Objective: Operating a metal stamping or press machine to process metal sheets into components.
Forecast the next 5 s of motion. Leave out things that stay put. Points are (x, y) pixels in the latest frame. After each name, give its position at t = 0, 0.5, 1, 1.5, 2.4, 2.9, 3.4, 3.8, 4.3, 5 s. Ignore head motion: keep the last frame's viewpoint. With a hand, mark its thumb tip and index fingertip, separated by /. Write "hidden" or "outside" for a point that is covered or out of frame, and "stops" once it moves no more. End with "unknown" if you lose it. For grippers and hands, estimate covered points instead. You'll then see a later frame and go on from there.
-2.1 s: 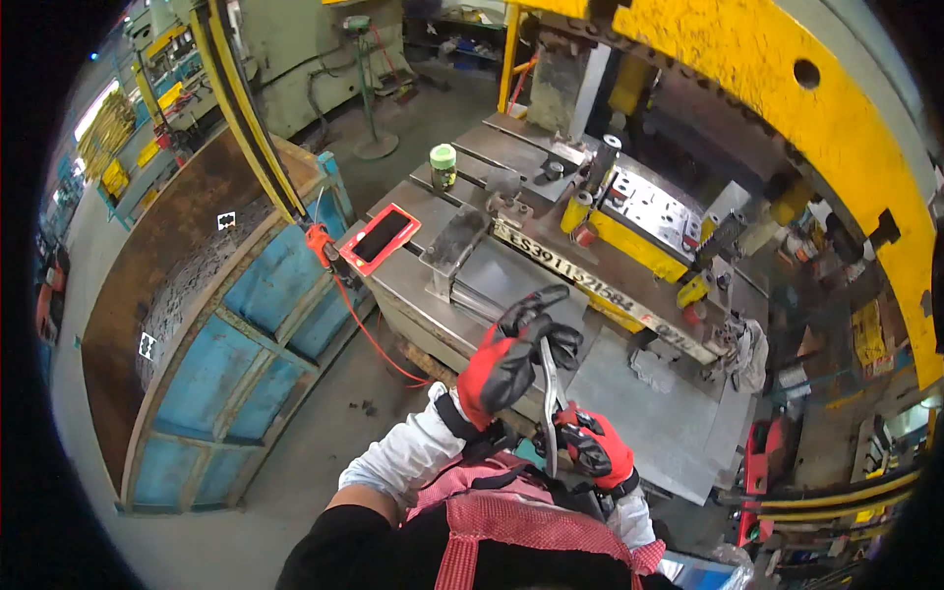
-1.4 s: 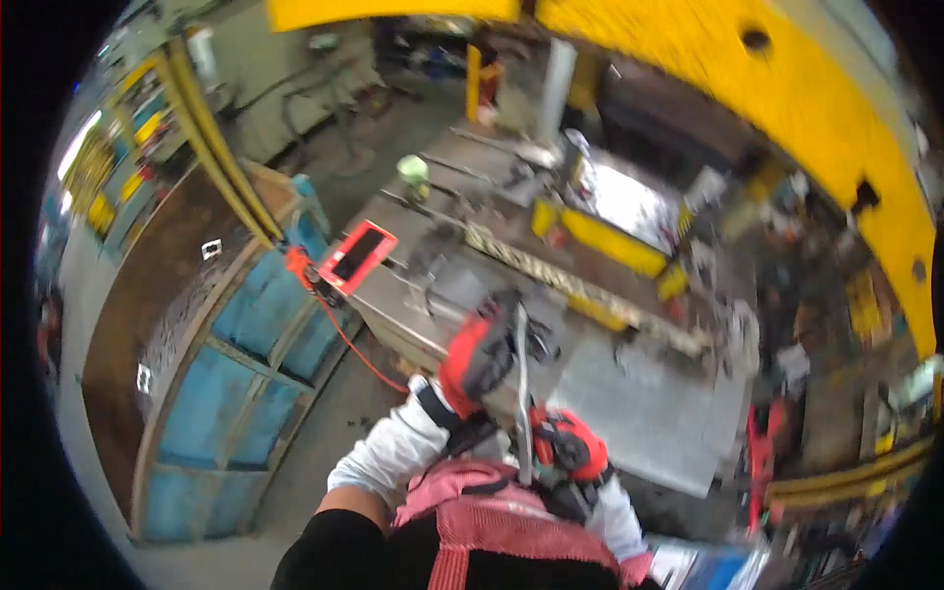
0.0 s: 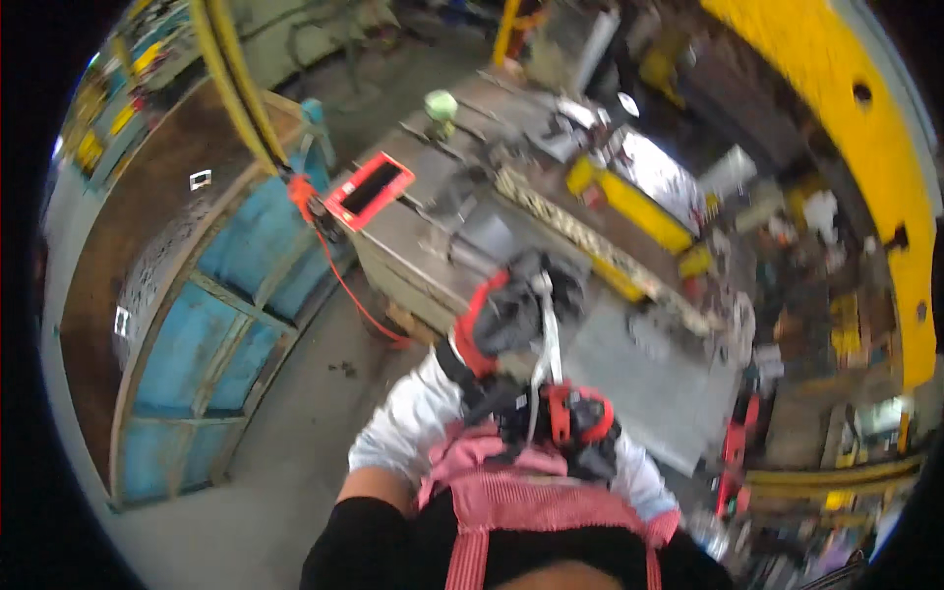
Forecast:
metal pickup tongs: (549, 347) (613, 321) (607, 292) (606, 369) (675, 301) (699, 332) (686, 405) (688, 416) (692, 403) (689, 406)
rectangular metal sheet: (504, 239) (504, 239) (504, 239) (529, 282) (664, 208) (650, 208) (648, 206) (665, 214) (644, 237) (651, 208)
left hand: (518, 278)/(560, 264) (473, 327)/(487, 315) (509, 335)/(521, 326) (514, 329)/(526, 316) (621, 233)/(636, 239) (624, 233)/(635, 246) (626, 230)/(638, 242) (633, 234)/(644, 237) (649, 260)/(648, 247) (630, 233)/(642, 239)
right hand: (553, 414)/(546, 406) (608, 368)/(617, 332) (607, 326)/(608, 302) (622, 418)/(622, 381) (673, 355)/(672, 323) (674, 366)/(678, 357) (668, 408)/(665, 413) stops

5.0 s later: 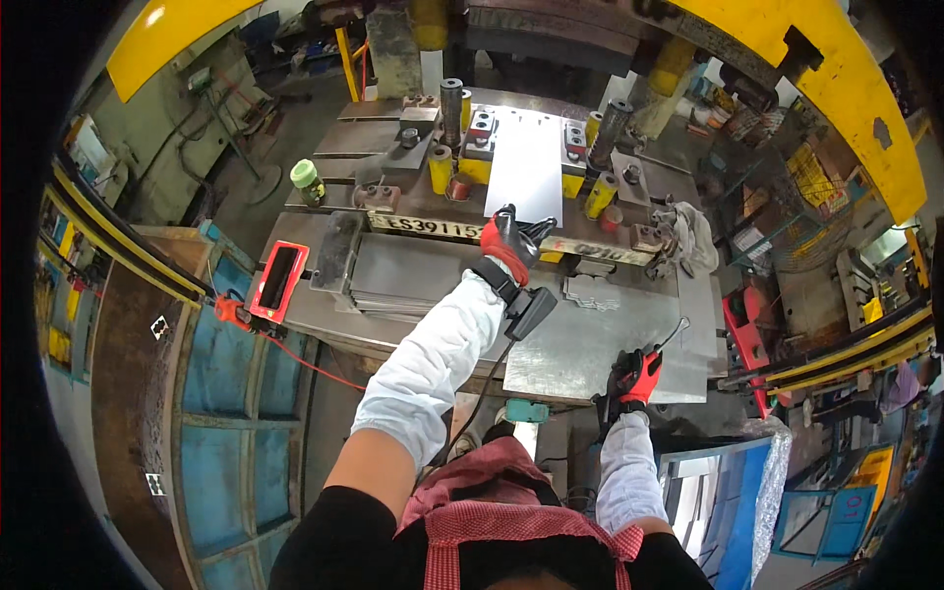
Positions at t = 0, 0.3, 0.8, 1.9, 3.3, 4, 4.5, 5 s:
metal pickup tongs: (667, 339) (668, 338) (667, 338) (668, 339) (589, 186) (615, 318) (635, 334) (655, 346)
rectangular metal sheet: (525, 168) (525, 169) (524, 169) (526, 168) (523, 171) (523, 176) (524, 149) (531, 146)
small stamped metal plate: hidden hidden hidden hidden (530, 124) (592, 288) stops
left hand: (510, 205)/(528, 203) (506, 202)/(525, 202) (504, 203)/(525, 202) (504, 203)/(526, 202) (507, 206)/(523, 210) (501, 209)/(517, 208) (504, 174)/(521, 176) (503, 181)/(521, 179)
right hand: (640, 352)/(649, 348) (638, 353)/(652, 346) (638, 353)/(645, 349) (642, 352)/(647, 351) (591, 233)/(597, 202) (622, 356)/(621, 334) (628, 359)/(624, 355) (640, 365)/(636, 372)

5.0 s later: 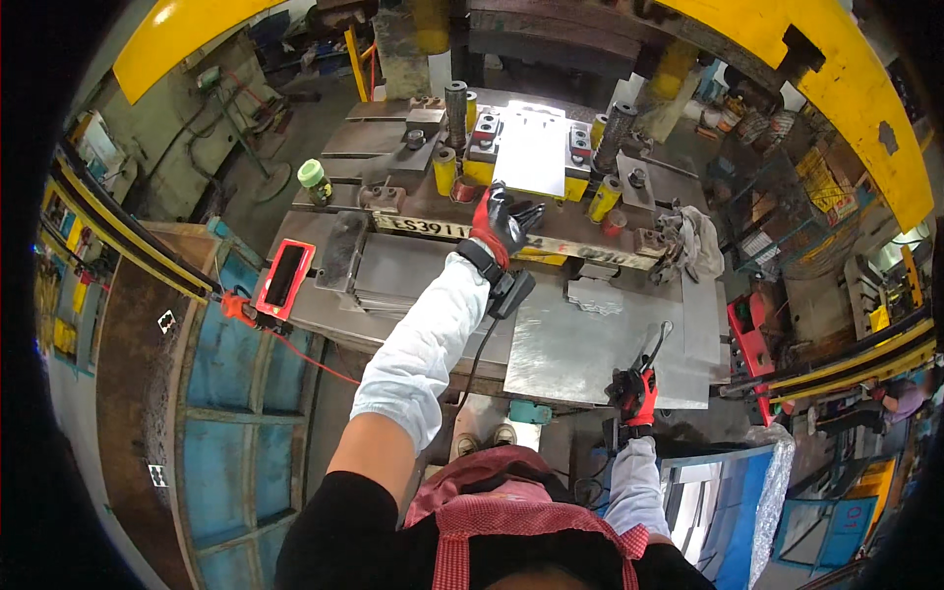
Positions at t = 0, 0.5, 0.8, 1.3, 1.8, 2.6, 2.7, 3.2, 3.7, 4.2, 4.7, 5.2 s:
metal pickup tongs: (655, 351) (656, 352) (654, 352) (654, 353) (655, 353) (655, 355) (656, 356) (660, 355) (627, 278) (599, 162) (605, 323) (521, 327)
rectangular metal sheet: (531, 150) (531, 152) (526, 151) (530, 151) (530, 151) (530, 151) (530, 151) (530, 151) (530, 151) (530, 155) (495, 173) (484, 316)
small stamped metal plate: hidden hidden hidden hidden hidden hidden hidden hidden hidden (561, 116) (586, 297) (590, 293)
left hand: (502, 185)/(520, 183) (502, 173)/(519, 169) (501, 176)/(516, 168) (417, 376)/(415, 344) (414, 373)/(413, 353) (412, 372)/(412, 351) (412, 372)/(412, 350) (412, 367)/(414, 346) (416, 370)/(412, 352) (525, 200)/(537, 192) (483, 216)/(492, 209) (454, 270)/(464, 257)
right hand: (639, 370)/(635, 377) (639, 372)/(636, 376) (635, 373)/(634, 376) (635, 371)/(637, 372) (634, 371)/(636, 372) (635, 371)/(637, 372) (637, 370)/(638, 371) (637, 372)/(640, 371) (612, 323)/(623, 295) (595, 205)/(595, 190) (607, 360)/(605, 344) (576, 367)/(576, 304)

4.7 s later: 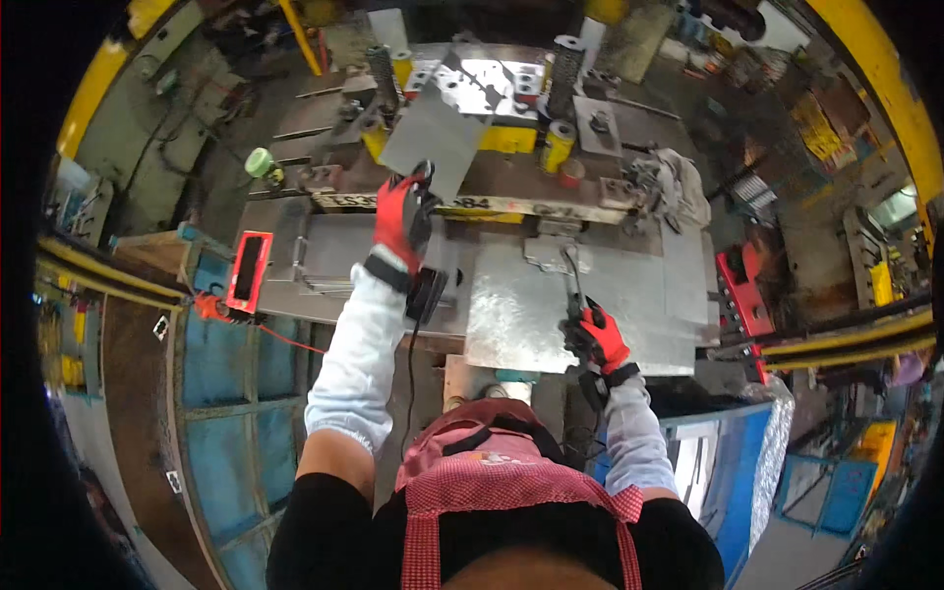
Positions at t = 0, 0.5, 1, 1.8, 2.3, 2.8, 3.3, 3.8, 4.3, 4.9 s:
metal pickup tongs: (575, 283) (458, 305) (502, 135) (529, 118) (648, 306) (647, 306) (646, 304) (647, 304) (646, 304) (491, 114)
rectangular metal sheet: (440, 130) (429, 291) (484, 163) (471, 126) (475, 119) (478, 119) (476, 118) (476, 118) (476, 119) (471, 144)
left hand: (420, 182)/(431, 172) (376, 252)/(387, 235) (408, 222)/(453, 232) (432, 173)/(458, 169) (436, 168)/(463, 166) (438, 166)/(467, 165) (438, 165)/(464, 164) (439, 168)/(466, 165) (438, 164)/(463, 167) (423, 211)/(452, 202)
right hand: (579, 324)/(578, 305) (525, 347)/(517, 277) (547, 199)/(533, 168) (538, 168)/(534, 162) (614, 315)/(615, 309) (615, 315)/(618, 309) (615, 313)/(615, 310) (616, 313)/(616, 314) (618, 311)/(617, 316) (516, 145)/(513, 153)

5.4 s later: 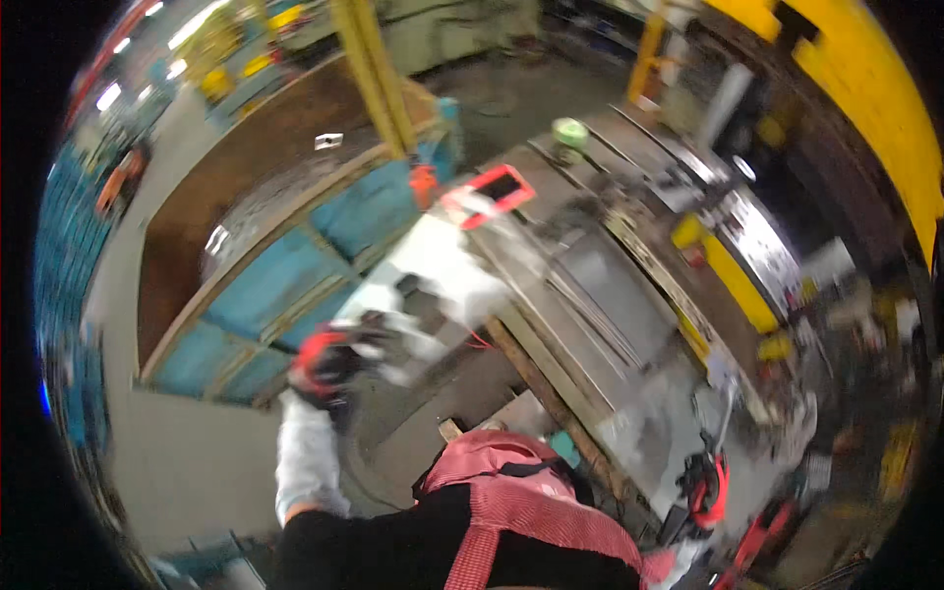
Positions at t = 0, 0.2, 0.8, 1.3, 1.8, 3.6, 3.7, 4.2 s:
metal pickup tongs: (723, 420) (724, 417) (715, 423) (684, 337) (694, 428) (725, 471) stops
rectangular metal sheet: (425, 292) (236, 217) hidden hidden hidden hidden hidden hidden
rectangular metal sheet: (617, 292) (617, 292) (617, 292) (617, 292) (712, 324) (741, 271) stops
small stamped metal plate: (721, 369) (723, 376) (709, 395) (712, 397) stops
left hand: (345, 351)/(355, 335) (235, 280)/(244, 272) (470, 313)/(485, 312) (598, 332)/(614, 337) (654, 332)/(672, 332) (706, 284)/(715, 298) stops
right hand: (710, 456)/(709, 439) (709, 455)/(707, 441) (698, 454)/(702, 438) (683, 374)/(681, 366) (674, 483)/(679, 454) (704, 471)/(701, 472) stops

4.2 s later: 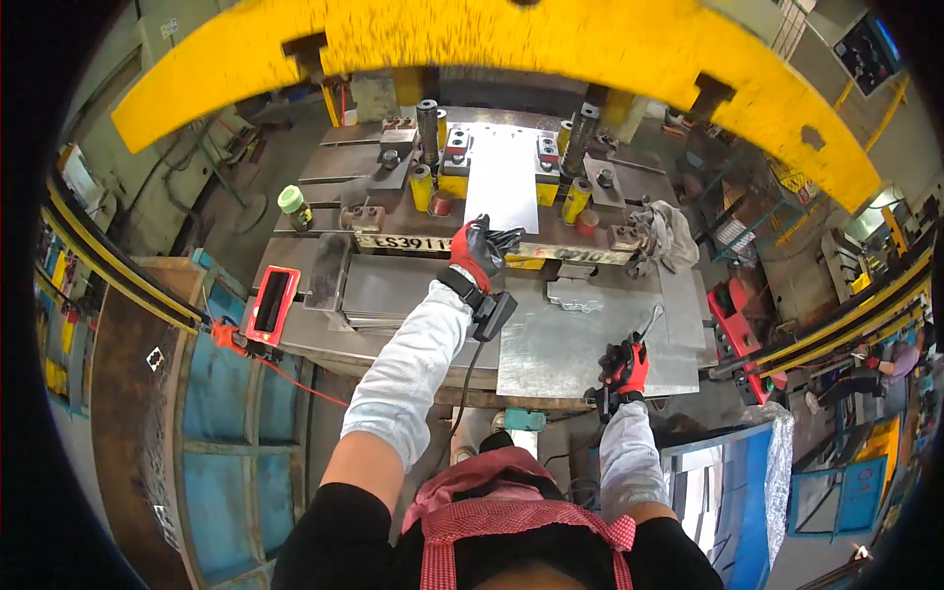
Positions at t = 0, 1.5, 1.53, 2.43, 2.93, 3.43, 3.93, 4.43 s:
metal pickup tongs: (647, 327) (542, 157) (548, 156) (603, 304) (645, 353) (653, 351) stops
small stamped metal plate: hidden (511, 135) (519, 135) (572, 292) stops
left hand: (483, 214)/(499, 217) (486, 220)/(498, 224) (490, 219)/(503, 223) (477, 190)/(495, 186) (403, 374)/(388, 350) (403, 379)/(399, 352) stops
right hand: (630, 342)/(629, 342) (556, 191)/(552, 187) (556, 176)/(551, 179) (599, 339)/(596, 324) (629, 367)/(629, 361) (640, 362)/(634, 369) (632, 364)/(634, 364) (630, 366)/(635, 366)

